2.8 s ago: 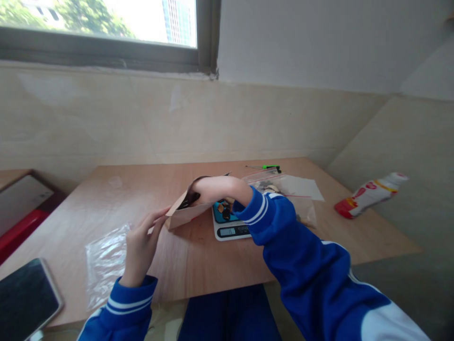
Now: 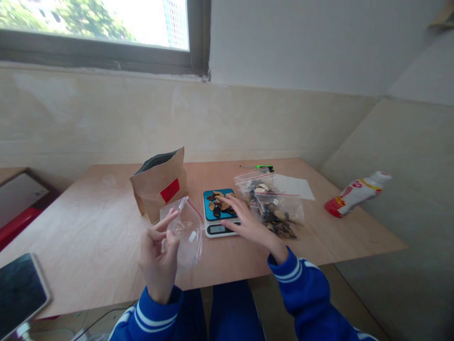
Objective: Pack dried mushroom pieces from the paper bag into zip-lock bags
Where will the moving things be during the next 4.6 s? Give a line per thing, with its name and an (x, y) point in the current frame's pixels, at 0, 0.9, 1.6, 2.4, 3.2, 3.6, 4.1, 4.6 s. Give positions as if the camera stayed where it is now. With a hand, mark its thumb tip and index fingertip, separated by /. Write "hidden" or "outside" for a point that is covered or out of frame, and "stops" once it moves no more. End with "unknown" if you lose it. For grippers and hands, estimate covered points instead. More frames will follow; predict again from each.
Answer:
clear zip-lock bag: (184, 232) (193, 227) (191, 226) (191, 227) stops
left hand: (174, 231)/(165, 245) (182, 214)/(179, 226) (176, 214)/(175, 223) (177, 214)/(177, 224) (177, 214)/(177, 223) (175, 215)/(175, 225) (176, 215)/(176, 224) (178, 216)/(178, 224)
right hand: (222, 225)/(220, 203) (232, 187)/(228, 182) (216, 200)/(218, 189) (225, 195)/(223, 192) (224, 196)/(220, 191) (226, 212)/(225, 206) (224, 207)/(225, 207) (203, 196)/(199, 190)

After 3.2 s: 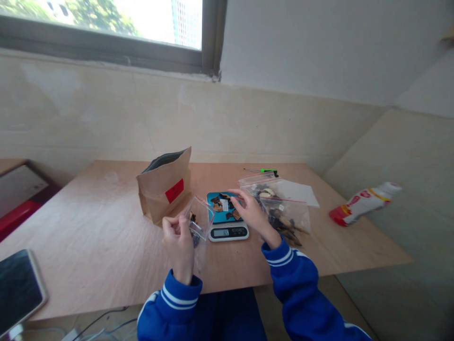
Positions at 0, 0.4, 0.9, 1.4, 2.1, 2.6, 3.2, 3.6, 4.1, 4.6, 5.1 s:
clear zip-lock bag: (197, 230) (197, 229) (198, 229) (199, 231) (195, 231) (195, 233) (193, 229) (193, 230) (191, 233) (191, 232) (191, 243)
dried mushroom pieces: (226, 205) (228, 205) (226, 206) (224, 205) (221, 204) (196, 226) (190, 228) (190, 228) (189, 231) (190, 231) (199, 245)
left hand: (182, 215)/(182, 225) (181, 216)/(179, 227) (182, 217)/(181, 225) (184, 218)/(183, 226) (179, 219)/(177, 228) (180, 218)/(180, 227) (176, 220)/(176, 228) (176, 220)/(176, 227) (175, 221)/(174, 227) (173, 221)/(174, 230) (178, 221)/(183, 224)
right hand: (230, 199)/(226, 193) (230, 215)/(229, 209) (229, 210)/(229, 210) (210, 199)/(206, 192) (219, 203)/(213, 200) (202, 209)/(196, 194) (231, 203)/(227, 199) (228, 194)/(225, 190) (225, 194)/(222, 190) (213, 197)/(208, 187) (216, 220)/(208, 209)

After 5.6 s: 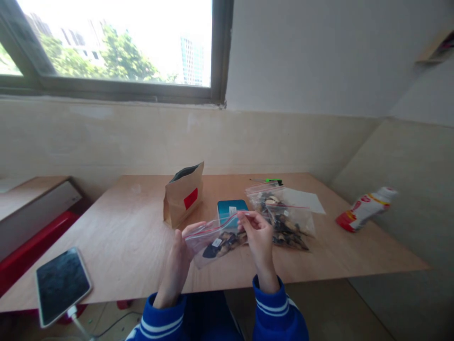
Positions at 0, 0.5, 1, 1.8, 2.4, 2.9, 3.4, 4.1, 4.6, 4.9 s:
clear zip-lock bag: (215, 240) (220, 233) (223, 239) (237, 252) (235, 251) (226, 253) (226, 252) (228, 252) stops
dried mushroom pieces: (221, 245) (222, 241) (224, 244) (237, 260) (235, 258) (226, 258) (226, 259) (227, 258) stops
left hand: (185, 226)/(205, 225) (191, 222)/(193, 222) (193, 236)/(193, 238) (214, 241)/(216, 240) (217, 238)/(219, 243) (207, 238)/(208, 241) (216, 245)/(217, 244) (220, 243)/(218, 242) (221, 248)/(222, 246) (223, 249)/(225, 243)
right hand: (240, 212)/(240, 216) (251, 208)/(245, 215) (256, 222)/(249, 229) (259, 241)/(255, 244) (247, 243)/(245, 246) (234, 247)/(233, 247) (235, 244)/(234, 246) (231, 245)/(232, 247) (238, 245)/(239, 234) (237, 243)/(237, 246)

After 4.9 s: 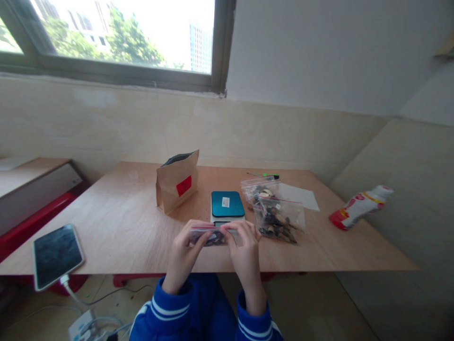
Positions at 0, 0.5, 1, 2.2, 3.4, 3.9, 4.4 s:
clear zip-lock bag: (215, 235) (215, 238) (216, 240) (212, 240) (215, 242) (212, 244) (208, 248)
dried mushroom pieces: (214, 239) (215, 243) (217, 243) (212, 244) (215, 245) (212, 248) (209, 254)
left hand: (208, 233)/(211, 228) (208, 229)/(207, 228) (211, 230)/(210, 230) (205, 228)/(205, 229) (212, 233)/(212, 233) (201, 232)/(202, 233) (184, 230)/(184, 230)
right hand: (223, 228)/(223, 231) (229, 227)/(226, 234) (225, 228)/(223, 237) (216, 231)/(216, 232) (222, 230)/(218, 239) (223, 231)/(218, 240) (229, 232)/(226, 244)

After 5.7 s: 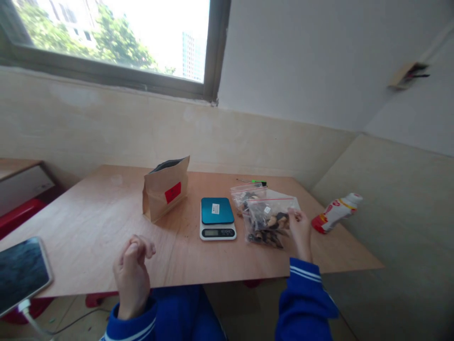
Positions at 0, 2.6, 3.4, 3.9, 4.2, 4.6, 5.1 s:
clear zip-lock bag: (271, 220) (261, 223) (268, 227) (217, 258) (214, 247) (190, 236) (190, 237)
left hand: (140, 241)/(140, 259) (144, 233)/(141, 239) (221, 224)/(228, 226) (208, 237)/(215, 237) (211, 241)/(214, 243) (204, 240)/(204, 252) (203, 239)/(201, 251)
right hand: (290, 210)/(289, 212) (260, 213)/(262, 208) (265, 214)/(259, 207) (218, 254)/(206, 254) (228, 243)/(219, 241) (205, 251)/(202, 245) (203, 250)/(199, 254)

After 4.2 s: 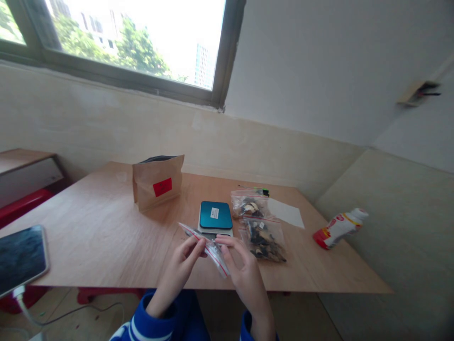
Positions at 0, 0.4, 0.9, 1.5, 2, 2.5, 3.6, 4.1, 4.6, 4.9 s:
clear zip-lock bag: (209, 249) (186, 236) (187, 237) (207, 244) (215, 238) (203, 243) (185, 246) (175, 237) (167, 240) (168, 239)
dried mushroom pieces: hidden hidden hidden (207, 244) (211, 240) (198, 248) (180, 250) (170, 249) (161, 250) (163, 250)
pale dried mushroom slice with dark edge: hidden hidden hidden hidden hidden hidden (191, 236) (193, 203) (160, 159) hidden
left hand: (207, 243)/(210, 246) (200, 242)/(199, 254) (199, 240)/(196, 252) (208, 255)/(204, 279) (200, 238)/(207, 231) (192, 233)/(196, 228) (177, 229)/(189, 231) (168, 232)/(176, 229) (161, 231)/(168, 233) (163, 231)/(169, 233)
right hand: (224, 246)/(215, 243) (200, 252)/(198, 246) (198, 251)/(194, 255) (230, 234)/(226, 237) (236, 231)/(232, 228) (206, 240)/(211, 231) (186, 236)/(191, 228) (188, 202)/(188, 196) (162, 161)/(155, 157) (166, 170)/(165, 168)

